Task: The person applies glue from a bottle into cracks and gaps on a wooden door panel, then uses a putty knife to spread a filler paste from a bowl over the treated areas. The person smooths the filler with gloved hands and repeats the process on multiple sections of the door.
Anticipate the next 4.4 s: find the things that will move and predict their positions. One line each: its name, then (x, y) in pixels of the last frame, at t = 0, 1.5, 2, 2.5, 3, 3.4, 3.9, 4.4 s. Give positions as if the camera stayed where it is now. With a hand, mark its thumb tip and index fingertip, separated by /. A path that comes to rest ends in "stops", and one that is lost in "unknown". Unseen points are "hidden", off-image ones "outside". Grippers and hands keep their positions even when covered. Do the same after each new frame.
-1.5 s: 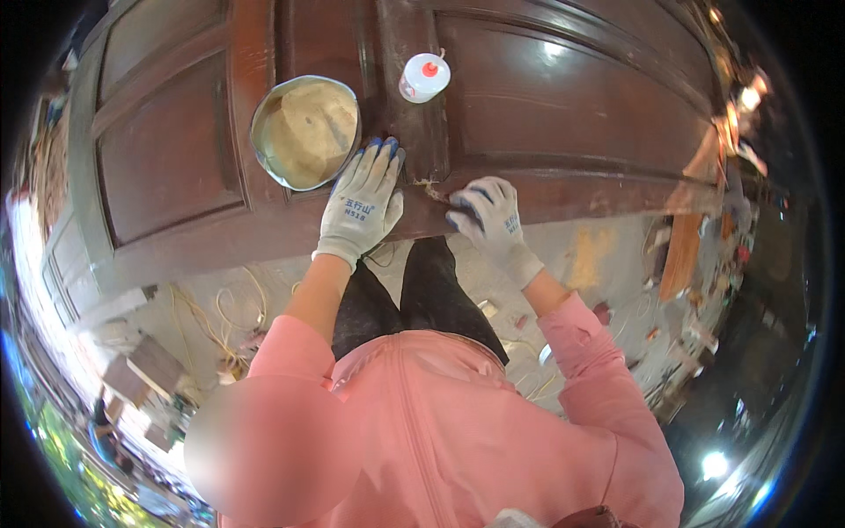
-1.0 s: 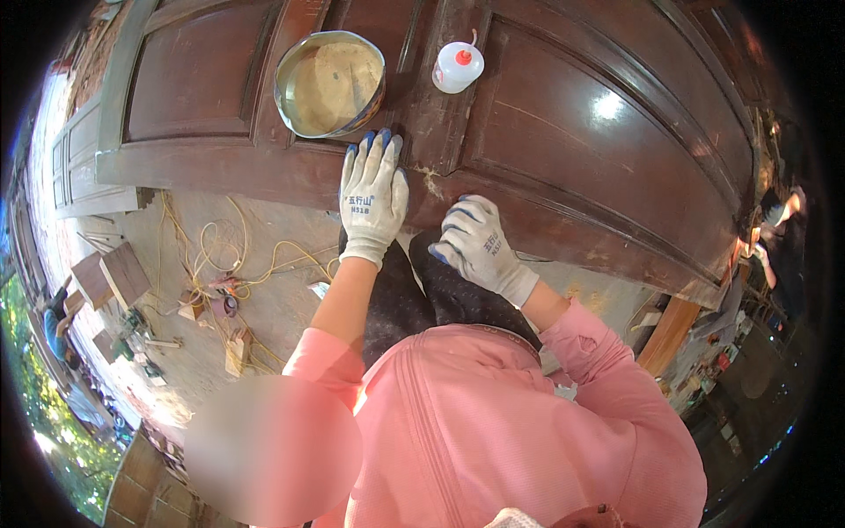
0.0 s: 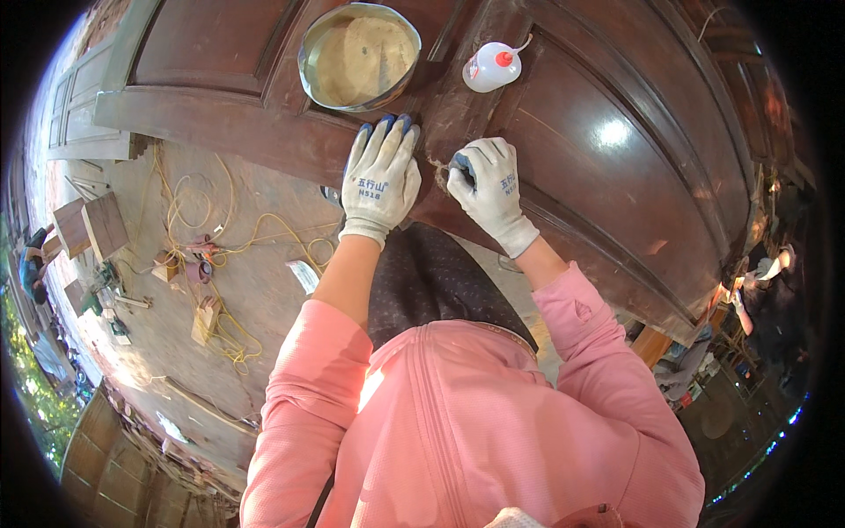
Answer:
left hand: (411, 161)/(412, 128) (417, 165)/(412, 125) (458, 207)/(438, 151) (434, 217)/(404, 181) (449, 212)/(416, 182) (453, 210)/(422, 179) (434, 195)/(400, 165) (445, 189)/(416, 156)
right hand: (454, 170)/(457, 159) (455, 201)/(451, 152) (487, 207)/(507, 160) (451, 214)/(437, 172) (459, 195)/(439, 154) (460, 185)/(444, 140) (460, 200)/(439, 160) (415, 125)/(400, 105)

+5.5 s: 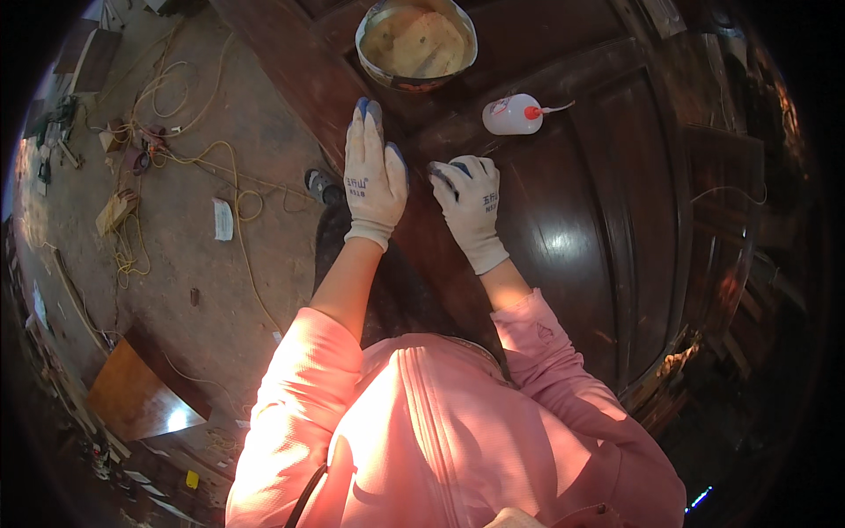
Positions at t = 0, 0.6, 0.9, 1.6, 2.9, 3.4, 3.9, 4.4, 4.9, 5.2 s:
right hand: (435, 181)/(435, 166) (413, 214)/(424, 162) (414, 211)/(425, 160) (409, 206)/(410, 160) (400, 191)/(401, 143) (414, 190)/(420, 138) (417, 159)/(410, 138) (418, 229)/(420, 191) (404, 201)/(419, 149) (403, 210)/(406, 165)

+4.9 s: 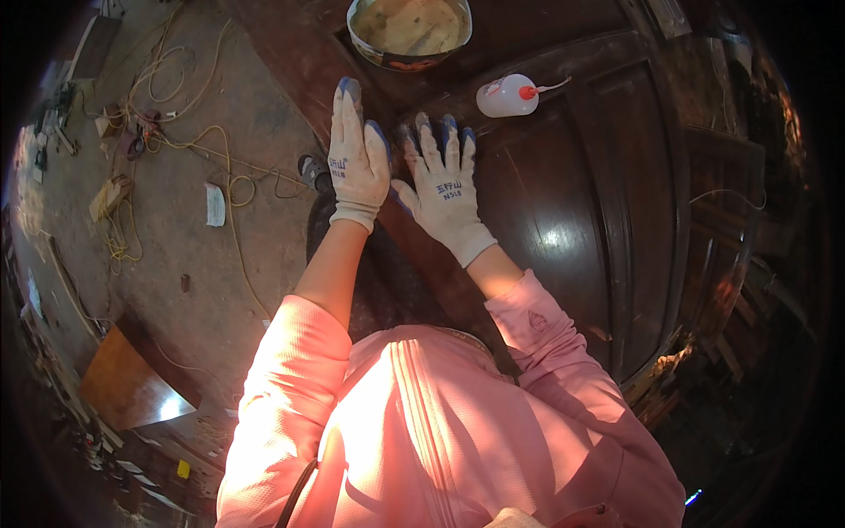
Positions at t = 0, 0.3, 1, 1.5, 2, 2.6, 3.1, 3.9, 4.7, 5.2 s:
white glue bottle with red cap: (508, 96) (508, 96) (508, 96) (508, 96) (508, 96) (508, 96) (508, 96) (508, 96) (512, 96) (477, 196)
right hand: (394, 184)/(411, 131) (392, 192)/(397, 146) (396, 176)/(399, 124) (392, 180)/(396, 135) (397, 173)/(403, 122) (397, 180)/(397, 131) (421, 189)/(415, 144) (413, 191)/(414, 145) (472, 106)/(518, 86) (465, 218)/(485, 172)

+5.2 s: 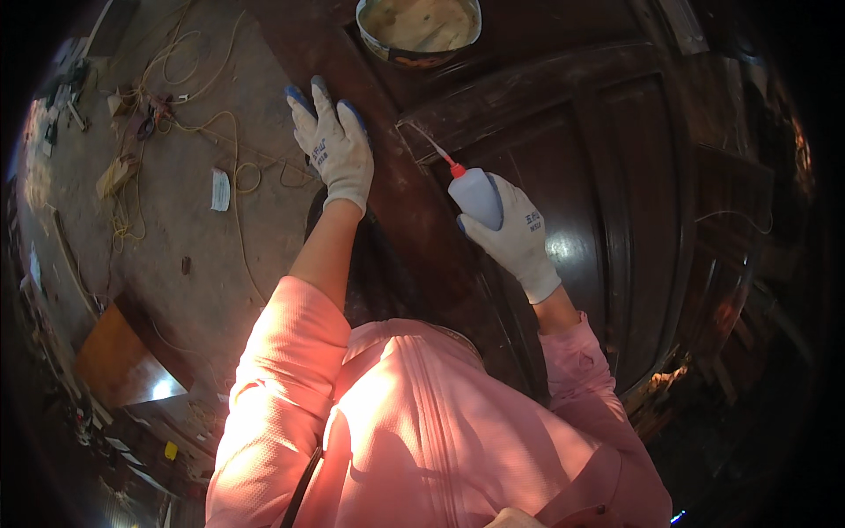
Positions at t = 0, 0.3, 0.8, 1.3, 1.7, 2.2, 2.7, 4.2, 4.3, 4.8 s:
white glue bottle with red cap: (475, 197) (469, 198) (467, 197) (467, 197) (467, 198) (471, 206) (472, 208) (484, 234) (484, 234) (529, 89)
right hand: (463, 219)/(487, 174) (459, 222)/(482, 186) (459, 220)/(483, 182) (460, 218)/(483, 182) (461, 219)/(484, 184) (465, 227)/(488, 193) (466, 228)/(489, 197) (475, 252)/(497, 218) (475, 253)/(497, 217) (501, 92)/(541, 79)

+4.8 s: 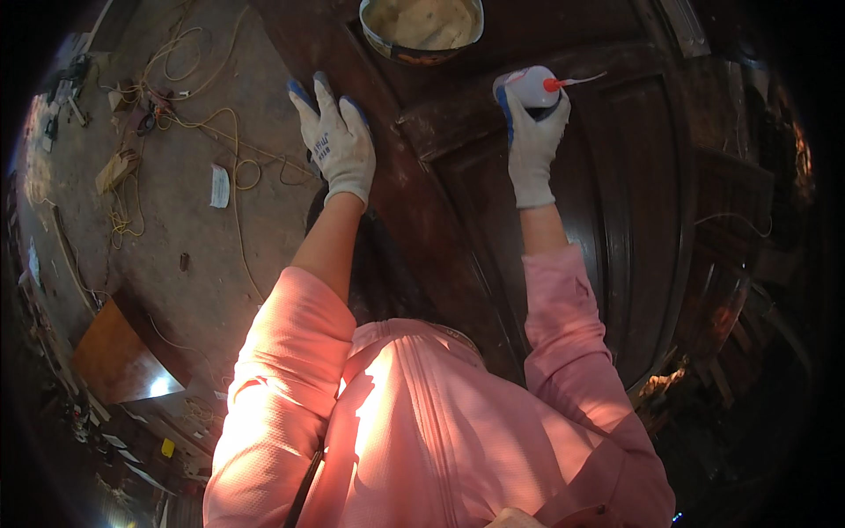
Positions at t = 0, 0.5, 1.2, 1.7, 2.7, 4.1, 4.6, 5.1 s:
white glue bottle with red cap: (531, 88) (518, 76) stops
right hand: (503, 91)/(543, 79) (446, 112)/(450, 102) (407, 16)/(418, 7) (416, 132)/(420, 123) (428, 161)/(433, 151) (417, 196)/(423, 153) (409, 188)/(421, 141) (421, 171)/(445, 122)

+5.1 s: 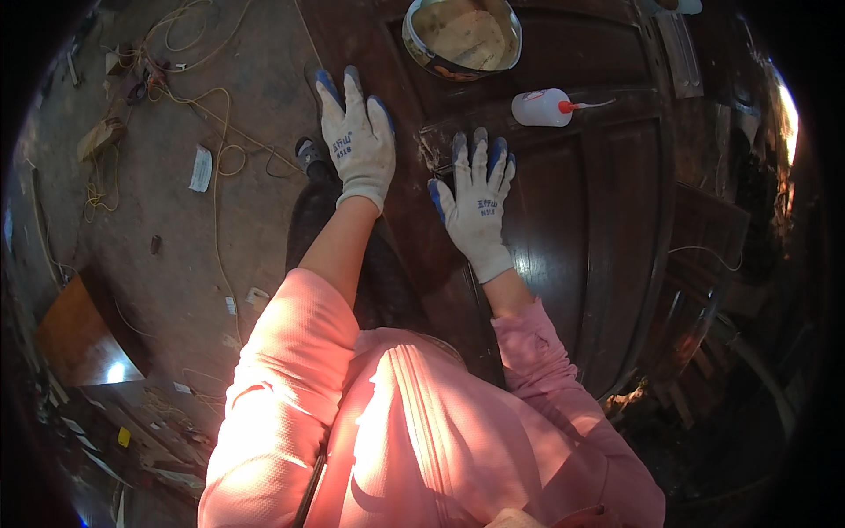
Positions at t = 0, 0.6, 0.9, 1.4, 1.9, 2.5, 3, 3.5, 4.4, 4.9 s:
right hand: (431, 182)/(461, 137) (443, 148)/(458, 110) (462, 35)/(468, 28) (450, 132)/(456, 121) (425, 177)/(449, 134) (411, 191)/(425, 149) (394, 212)/(402, 167) (411, 202)/(430, 162) (401, 246)/(414, 201) (416, 268)/(430, 234)

